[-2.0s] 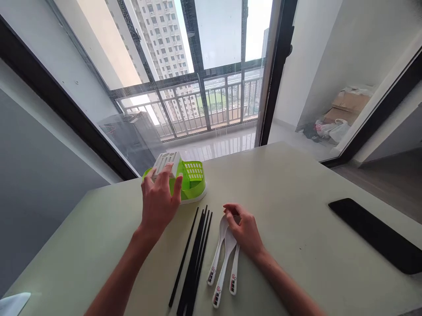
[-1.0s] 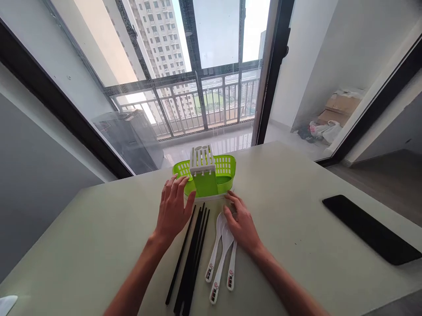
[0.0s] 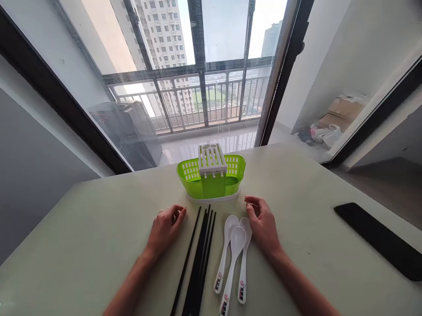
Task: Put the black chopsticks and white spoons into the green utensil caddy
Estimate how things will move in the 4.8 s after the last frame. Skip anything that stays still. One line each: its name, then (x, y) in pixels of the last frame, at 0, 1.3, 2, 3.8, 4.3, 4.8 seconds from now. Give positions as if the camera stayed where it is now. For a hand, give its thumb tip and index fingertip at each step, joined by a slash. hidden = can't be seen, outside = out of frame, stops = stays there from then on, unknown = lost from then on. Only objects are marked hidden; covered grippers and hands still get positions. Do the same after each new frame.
pair of black chopsticks: (190, 259) (190, 264) (163, 220) (185, 218) (190, 219) (197, 216)
left hand: (187, 211)/(185, 216) (202, 229)/(196, 235) (181, 216)/(181, 216) (189, 230)/(198, 229) (197, 231)/(200, 246) (197, 231)/(207, 239)
right hand: (248, 202)/(245, 200) (248, 206)/(246, 201) (248, 206)/(246, 201) (167, 209)/(174, 221) (170, 200)/(184, 214) (183, 200)/(192, 213)

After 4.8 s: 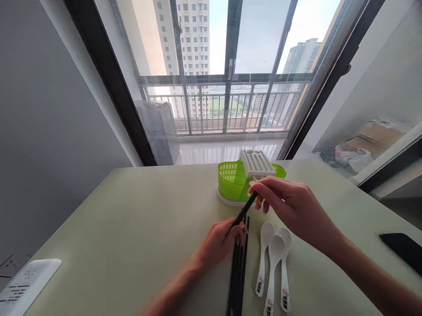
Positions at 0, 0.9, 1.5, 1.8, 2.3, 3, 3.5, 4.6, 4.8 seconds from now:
pair of black chopsticks: (245, 209) (242, 155) (235, 159) stops
pair of black chopsticks: (242, 268) (242, 268) (242, 268) (242, 268) (242, 268) (244, 259) (243, 249) (220, 257) (217, 259)
left hand: (240, 224)/(247, 234) (217, 204)/(219, 206) (220, 206)/(224, 217) (223, 207)/(225, 221) (226, 209)/(226, 223) (227, 210)/(227, 224) (233, 211)/(239, 224) (221, 233)/(221, 249) (220, 245)/(220, 257)
right hand: (254, 187)/(255, 202) (249, 126)/(253, 134) (236, 141)/(238, 133) (239, 224)/(241, 232) (253, 255)/(254, 266) (249, 263)/(253, 271) (248, 262)/(257, 272) (223, 231)/(235, 236) (214, 228)/(228, 240)

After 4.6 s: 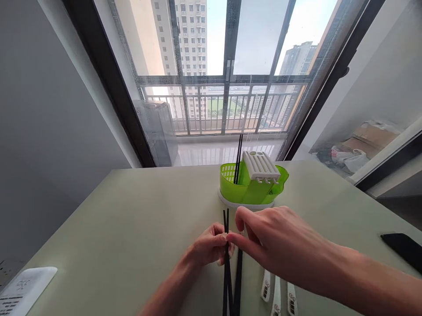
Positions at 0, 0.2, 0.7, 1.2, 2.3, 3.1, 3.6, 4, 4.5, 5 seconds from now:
pair of black chopsticks: (227, 262) (224, 265) (235, 213) (241, 212) (240, 160) stops
pair of black chopsticks: (239, 272) (239, 272) (239, 272) (239, 272) (239, 272) (239, 272) (239, 272) (236, 262) stops
left hand: (227, 237)/(225, 253) (227, 249)/(225, 261) (232, 221)/(239, 232) (242, 222)/(245, 221) (238, 218)/(241, 226) (237, 214)/(243, 231) (231, 210)/(238, 225) (228, 209)/(235, 223) (233, 213)/(238, 226) (240, 219)/(239, 241)
right hand: (230, 235)/(242, 240) (220, 232)/(235, 245) (240, 196)/(240, 204) (247, 195)/(248, 198) (249, 132)/(250, 141) (245, 160)/(243, 162) (265, 262)/(254, 268) (247, 268)/(244, 275) (243, 263)/(248, 275) (243, 267)/(251, 283)

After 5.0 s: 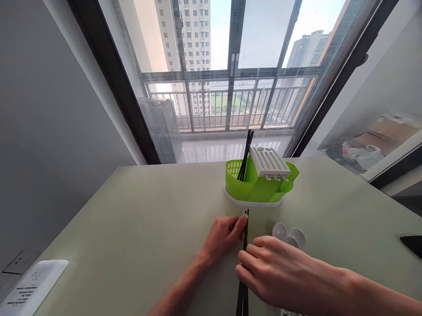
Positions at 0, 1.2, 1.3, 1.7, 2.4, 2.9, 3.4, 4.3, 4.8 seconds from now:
pair of black chopsticks: (244, 262) (238, 244) (237, 228) (247, 203) (255, 205) (268, 136) (240, 157) stops
white soup spoon: (298, 241) (298, 241) (298, 241) (298, 241) (298, 241) (298, 241) (298, 241) (298, 241) (301, 269)
left hand: (247, 217)/(245, 238) (235, 217)/(241, 233) (237, 217)/(245, 229) (248, 217)/(251, 218) (252, 226)/(252, 223) (248, 226)/(253, 232) stops
right hand: (250, 266)/(258, 283) (227, 201)/(245, 214) (229, 194)/(248, 207) (247, 190)/(257, 202) (264, 182)/(265, 188) (295, 98)/(292, 111) (238, 135)/(244, 143) (287, 221)/(282, 220) (298, 233)/(294, 237)

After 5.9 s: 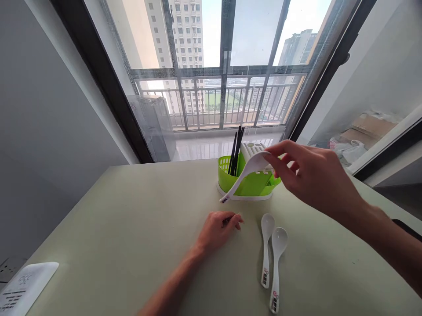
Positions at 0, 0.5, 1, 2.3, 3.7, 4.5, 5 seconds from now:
white soup spoon: (244, 174) (247, 166) (243, 164) (240, 174) stops
white soup spoon: (276, 263) (276, 263) (276, 263) (276, 263) (269, 213) (233, 156) (228, 167)
right hand: (266, 160)/(266, 159) (266, 159)/(266, 152) (258, 162)/(256, 161) (261, 189)/(254, 185) (293, 194)/(287, 192) (246, 145)/(244, 147) (233, 163)/(234, 167)

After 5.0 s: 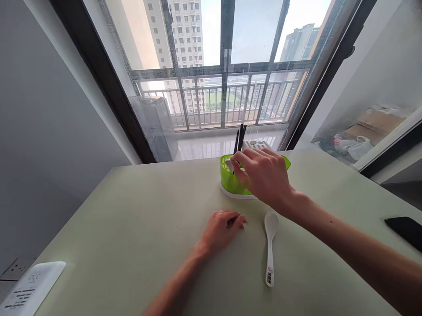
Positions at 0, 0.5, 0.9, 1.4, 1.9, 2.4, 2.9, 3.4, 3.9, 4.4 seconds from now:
white soup spoon: (270, 245) (270, 245) (270, 245) (269, 244) (261, 230) (263, 130) (225, 148) (219, 157) (220, 161) (230, 156)
right hand: (236, 161)/(237, 165) (240, 175)/(235, 170) (273, 202)/(274, 204) (272, 217)/(274, 220) (269, 204)/(274, 214) (281, 108)/(285, 114) (229, 141)/(234, 145) (221, 157)/(218, 153) (217, 154)/(220, 157) (230, 148)/(234, 153)

